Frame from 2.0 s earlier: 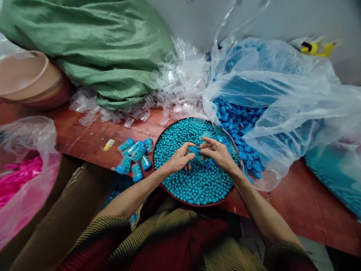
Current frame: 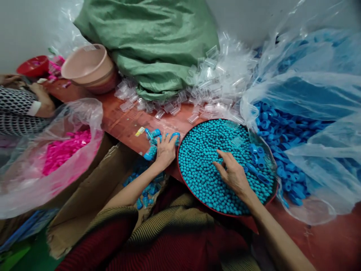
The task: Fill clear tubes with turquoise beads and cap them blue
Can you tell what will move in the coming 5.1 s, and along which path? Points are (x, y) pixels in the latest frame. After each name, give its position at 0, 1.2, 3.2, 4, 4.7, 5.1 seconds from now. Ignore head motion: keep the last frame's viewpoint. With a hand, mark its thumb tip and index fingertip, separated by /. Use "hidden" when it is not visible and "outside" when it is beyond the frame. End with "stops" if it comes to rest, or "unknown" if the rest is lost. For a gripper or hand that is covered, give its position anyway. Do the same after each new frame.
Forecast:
bunch of blue-capped bead tubes: (155, 144) (162, 196) stops
blue-capped tube of beads: hidden (153, 131) (145, 152) stops
bunch of clear plastic tubes: hidden hidden (221, 142) (217, 151) (218, 147) (214, 156)
left hand: (172, 145)/(176, 136) (161, 137)/(160, 130) (222, 135)/(221, 132) (215, 163)/(216, 154) (219, 161)/(212, 155) (211, 165)/(215, 155)
right hand: (215, 162)/(215, 150) (249, 159)/(248, 158) (224, 134)/(218, 132) (218, 149)/(217, 142) (220, 144)/(218, 140) (219, 144)/(220, 139)

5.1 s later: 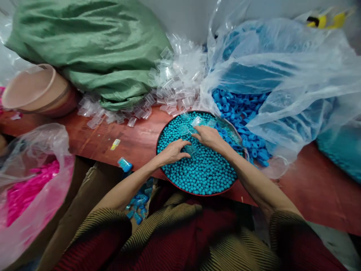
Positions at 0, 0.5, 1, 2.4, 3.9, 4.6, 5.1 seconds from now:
left hand: (190, 156)/(191, 146) (191, 151)/(192, 148) (190, 157)/(193, 149) (192, 161)/(193, 148) (191, 158)/(192, 134) (194, 159)/(194, 138) (185, 151)/(186, 133)
right hand: (192, 136)/(192, 131) (198, 136)/(196, 129) (198, 149)/(198, 147) (200, 129)/(197, 125) (195, 141)/(190, 139) (195, 142)/(188, 137) (192, 174)/(189, 171)

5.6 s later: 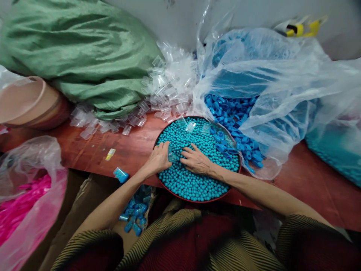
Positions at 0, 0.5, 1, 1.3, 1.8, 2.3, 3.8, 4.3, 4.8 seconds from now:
bunch of clear plastic tubes: (171, 154) (177, 155) (184, 151) (191, 147) (188, 146) hidden hidden hidden hidden
left hand: (169, 161)/(169, 143) (174, 164)/(174, 145) (187, 159)/(181, 140) (198, 155)/(188, 135) (194, 154)/(183, 135) (191, 158)/(192, 152) (190, 159)/(190, 147) (189, 160)/(191, 153) (189, 159)/(190, 146)
right hand: (185, 167)/(182, 163) (199, 138)/(196, 137) (197, 130)/(192, 137) (193, 135)/(189, 136) (210, 138)/(205, 135) (195, 157)/(192, 155) (195, 156)/(195, 159) (199, 164)/(193, 162) (186, 169)/(188, 147)

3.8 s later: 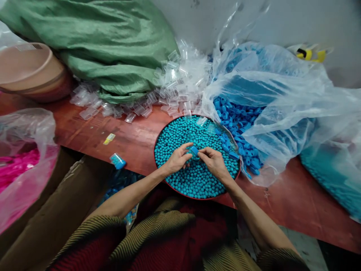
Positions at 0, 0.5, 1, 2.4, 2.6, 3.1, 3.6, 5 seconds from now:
clear plastic tube: (190, 156) (190, 157) (191, 152) (188, 159) (178, 155) (145, 140) stops
blue plastic cap: (194, 151) (192, 153) (193, 149) (187, 153) (179, 150) (146, 134) stops
blue plastic cap: hidden hidden hidden hidden hidden (222, 152) (206, 150) (200, 148)
left hand: (193, 155)/(193, 144) (192, 155)/(194, 150) (193, 154)/(194, 143) (193, 155)/(189, 153) (180, 154)/(179, 149) (173, 148)/(174, 144) (197, 150)/(196, 145) (199, 153)/(201, 144)
right hand: (198, 152)/(197, 156) (201, 160)/(195, 158) (188, 164)/(192, 142) (180, 170)/(186, 149) (183, 169)/(185, 151) (220, 155)/(221, 150) (213, 153)/(206, 145) (203, 150)/(201, 149)

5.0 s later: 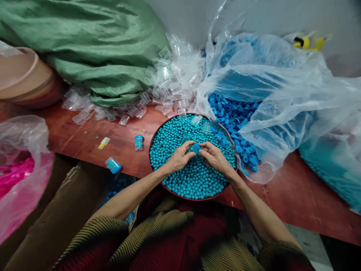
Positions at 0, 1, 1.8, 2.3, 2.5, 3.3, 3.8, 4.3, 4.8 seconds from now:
clear plastic tube: (192, 152) (192, 153) (191, 156) (192, 156) (189, 159) (140, 141) (146, 146) stops
blue plastic cap: (196, 148) (194, 149) (194, 152) (192, 150) (189, 155) (145, 143) (148, 139) stops
blue plastic cap: hidden hidden hidden hidden hidden (219, 136) (214, 146) (203, 153) (193, 145)
left hand: (195, 154)/(196, 144) (196, 158)/(196, 143) (194, 156)/(193, 148) (197, 157)/(197, 147) (196, 157)/(194, 155) (141, 142)/(138, 134) (190, 146)/(188, 139) (190, 147)/(190, 143) (189, 146)/(190, 146)
right hand: (198, 150)/(197, 149) (199, 150)/(196, 150) (199, 149)/(197, 140) (184, 167)/(192, 141) (185, 172)/(187, 146) (220, 141)/(222, 138) (217, 148)/(210, 142) (204, 154)/(206, 155) (199, 148)/(192, 144)

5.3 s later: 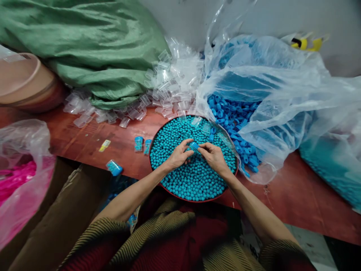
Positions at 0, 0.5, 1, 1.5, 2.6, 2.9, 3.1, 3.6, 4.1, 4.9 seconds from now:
clear plastic tube: (191, 151) (190, 154) (190, 154) (191, 157) (126, 157) stops
blue plastic cap: (194, 146) (192, 151) (191, 151) (190, 151) (128, 150) stops
clear plastic tube: hidden hidden hidden hidden (184, 141) (186, 142) (187, 144) (189, 145) (191, 147) (190, 152)
blue plastic cap: hidden hidden hidden hidden (213, 136) (199, 155) (200, 152) (194, 143) (196, 144) (191, 148)
left hand: (195, 152)/(194, 140) (195, 154)/(195, 148) (193, 157)/(193, 147) (195, 155)/(194, 150) (184, 143)/(183, 137) (189, 145)/(188, 140) (190, 146)/(189, 144) (190, 146)/(191, 146) (193, 149)/(193, 142) (194, 151)/(194, 144)
right hand: (197, 147)/(196, 149) (197, 155)/(193, 156) (196, 150)/(194, 139) (184, 167)/(189, 145) (212, 140)/(215, 136) (206, 157)/(200, 149) (203, 158)/(198, 149) (200, 144)/(196, 140) (199, 144)/(198, 143) (200, 155)/(192, 154)

